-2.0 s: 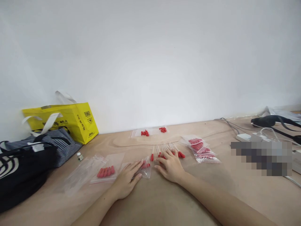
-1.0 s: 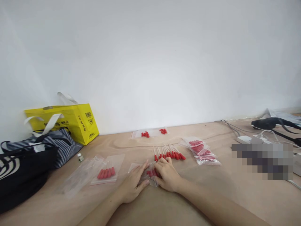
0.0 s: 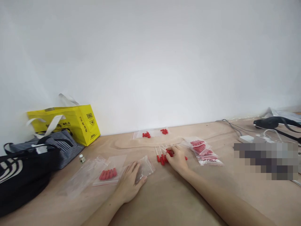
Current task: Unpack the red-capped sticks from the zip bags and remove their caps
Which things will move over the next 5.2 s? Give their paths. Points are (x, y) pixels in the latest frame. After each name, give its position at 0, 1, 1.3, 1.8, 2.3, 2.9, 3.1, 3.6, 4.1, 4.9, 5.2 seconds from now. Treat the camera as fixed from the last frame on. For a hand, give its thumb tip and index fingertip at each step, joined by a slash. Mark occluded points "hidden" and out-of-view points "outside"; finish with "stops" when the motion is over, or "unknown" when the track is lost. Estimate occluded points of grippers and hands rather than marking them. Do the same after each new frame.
clear zip bag: (143, 168) (91, 169) hidden hidden hidden hidden hidden hidden hidden hidden hidden
clear zip bag: (111, 170) (111, 170) (116, 162) (147, 175) (149, 178) (159, 186) (159, 184) (165, 187) (165, 187) (162, 184) (163, 183)
bunch of red-capped sticks: (108, 174) (108, 174) (122, 175) (145, 177) (147, 180) (159, 185) (159, 184) (164, 188) (164, 189) (161, 187) (161, 185)
left hand: (145, 177)/(141, 163) (98, 168)/(96, 161) (125, 176)/(127, 164) (141, 178)/(139, 163) (141, 178)/(137, 181) (158, 169)/(156, 166) (157, 177)/(154, 166) (161, 182)/(156, 170) (163, 186)/(157, 172) (158, 181)/(157, 176) (160, 177)/(155, 181)
right hand: (169, 154)/(167, 152) (172, 171)/(173, 174) (172, 172)/(173, 175) (168, 181)/(163, 178) (156, 181)/(151, 181) (162, 187)/(159, 172) (166, 180)/(163, 171) (158, 177)/(150, 173) (158, 178)/(157, 182) (157, 180)/(152, 179) (158, 176)/(157, 181)

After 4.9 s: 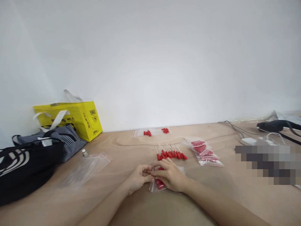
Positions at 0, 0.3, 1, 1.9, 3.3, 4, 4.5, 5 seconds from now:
clear zip bag: (161, 181) (162, 180) (162, 178) (162, 179) (159, 174) (158, 174) (159, 179) (161, 182)
red-capped stick: hidden hidden hidden (155, 175) (134, 170) (156, 155) stops
bunch of red-capped sticks: (160, 183) (160, 182) (158, 178) (159, 180) (157, 174) (157, 174) (157, 180) (153, 182)
left hand: (157, 178)/(156, 174) (160, 174)/(154, 178) (151, 174)/(152, 174) (156, 182)/(159, 178) (129, 171)/(134, 171) (156, 151)/(153, 157) (149, 175)/(151, 177) (153, 187)/(156, 185)
right hand: (156, 177)/(151, 176) (157, 173)/(156, 178) (168, 181)/(164, 164) (169, 182)/(164, 169) (170, 179)/(165, 172) (170, 179)/(165, 172) (171, 182)/(165, 177) (168, 184)/(163, 179)

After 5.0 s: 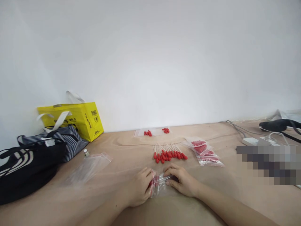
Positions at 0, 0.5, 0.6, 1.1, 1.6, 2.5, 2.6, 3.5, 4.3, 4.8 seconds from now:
clear zip bag: (161, 182) (160, 182) (159, 181) (157, 180) (156, 180) (156, 184) (157, 185) (101, 161) stops
clear zip bag: (198, 146) (198, 146) (198, 146) (198, 146) (198, 146) (198, 146) (198, 146) (195, 144) (156, 182) (153, 186)
bunch of red-capped sticks: (153, 182) (151, 181) (148, 181) (130, 159) (152, 158) stops
left hand: (153, 187)/(156, 184) (151, 184)/(153, 185) (150, 183)/(152, 184) (133, 158)/(135, 162) (155, 152)/(153, 158) (145, 191)/(153, 179) (148, 201)/(156, 184) (84, 171)/(90, 169) (148, 179)/(151, 176) (160, 198)/(160, 175)
right hand: (168, 184)/(163, 179) (167, 181)/(166, 176) (167, 181)/(166, 176) (167, 181)/(166, 177) (167, 181)/(166, 177) (167, 179)/(163, 169) (167, 193)/(161, 178) (197, 147)/(196, 147) (169, 185)/(168, 191) (167, 182)/(170, 182)

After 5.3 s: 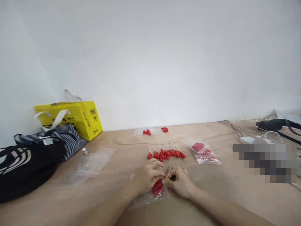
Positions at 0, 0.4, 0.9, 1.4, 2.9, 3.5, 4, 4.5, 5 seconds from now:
clear zip bag: (151, 193) (150, 193) (150, 193) (150, 193) (152, 186) (151, 184) (153, 185) (154, 181) (154, 181)
bunch of red-capped sticks: (158, 190) (158, 190) (158, 189) (158, 189) (158, 181) (158, 183) (163, 182) (172, 169) (182, 144)
left hand: (161, 174)/(167, 179) (163, 177)/(165, 179) (161, 178)/(162, 182) (159, 176)/(160, 180) (154, 180)/(156, 163) (149, 197)/(152, 174) (149, 197)/(153, 175) (147, 194)/(152, 173) (146, 194)/(151, 173)
right hand: (163, 180)/(167, 184) (162, 181)/(167, 185) (166, 175)/(167, 184) (166, 175)/(167, 182) (166, 172)/(166, 173) (163, 195)/(157, 179) (165, 197)/(161, 184) (172, 176)/(171, 168) (178, 143)/(180, 145)

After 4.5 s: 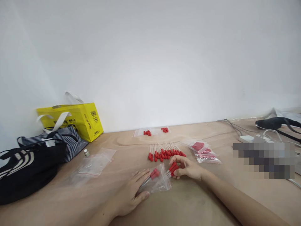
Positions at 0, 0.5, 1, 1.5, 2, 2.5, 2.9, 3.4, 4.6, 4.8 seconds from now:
clear zip bag: (155, 180) (155, 179) (155, 179) (160, 197) (163, 187) (163, 181) (162, 177) (162, 177) (138, 166) (110, 154)
bunch of red-capped sticks: (173, 168) (182, 144) (173, 149) (174, 151) hidden hidden hidden hidden hidden hidden
bunch of red-capped sticks: (154, 174) (154, 174) (154, 173) (163, 198) (164, 192) (158, 181) (137, 182) (139, 154) (148, 158) (148, 158)
left hand: (148, 193)/(153, 173) (148, 193)/(152, 173) (147, 194)/(152, 173) (150, 186)/(159, 185) (147, 176)/(148, 181) (161, 188)/(161, 186) (135, 184)/(141, 181) (142, 155)/(141, 154) (127, 161)/(127, 157) (101, 157)/(99, 155)
right hand: (173, 175)/(171, 167) (178, 143)/(180, 145) (169, 150)/(171, 152) (174, 172)/(165, 169) (172, 191)/(171, 181) (169, 181)/(171, 178) (171, 179)/(172, 176) (171, 179)/(171, 175) (173, 173)/(168, 169) (186, 153)/(185, 151)

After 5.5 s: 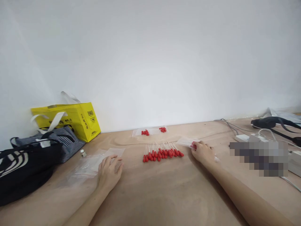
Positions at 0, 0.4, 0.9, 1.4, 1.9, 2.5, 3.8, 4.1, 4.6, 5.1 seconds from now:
zip bag of red-capped sticks: (190, 144) (193, 139) (146, 190) (151, 184) (154, 183) (154, 183) (149, 192) (148, 193) (149, 192) (149, 195)
left hand: (122, 162)/(121, 160) (125, 163)/(125, 162) (147, 181)/(149, 170) (155, 194)/(156, 171) (159, 186)/(161, 169) (159, 182)/(163, 168) (158, 172)/(160, 177) (156, 173)/(159, 177) (158, 171)/(159, 177) (161, 176)/(162, 181)
right hand: (194, 149)/(193, 146) (199, 138)/(195, 137) (160, 194)/(150, 185) (162, 177)/(165, 179) (166, 174)/(166, 175) (166, 173)/(167, 178) (163, 172)/(165, 181) (164, 171)/(165, 180) (161, 171)/(161, 180) (164, 173)/(165, 181)

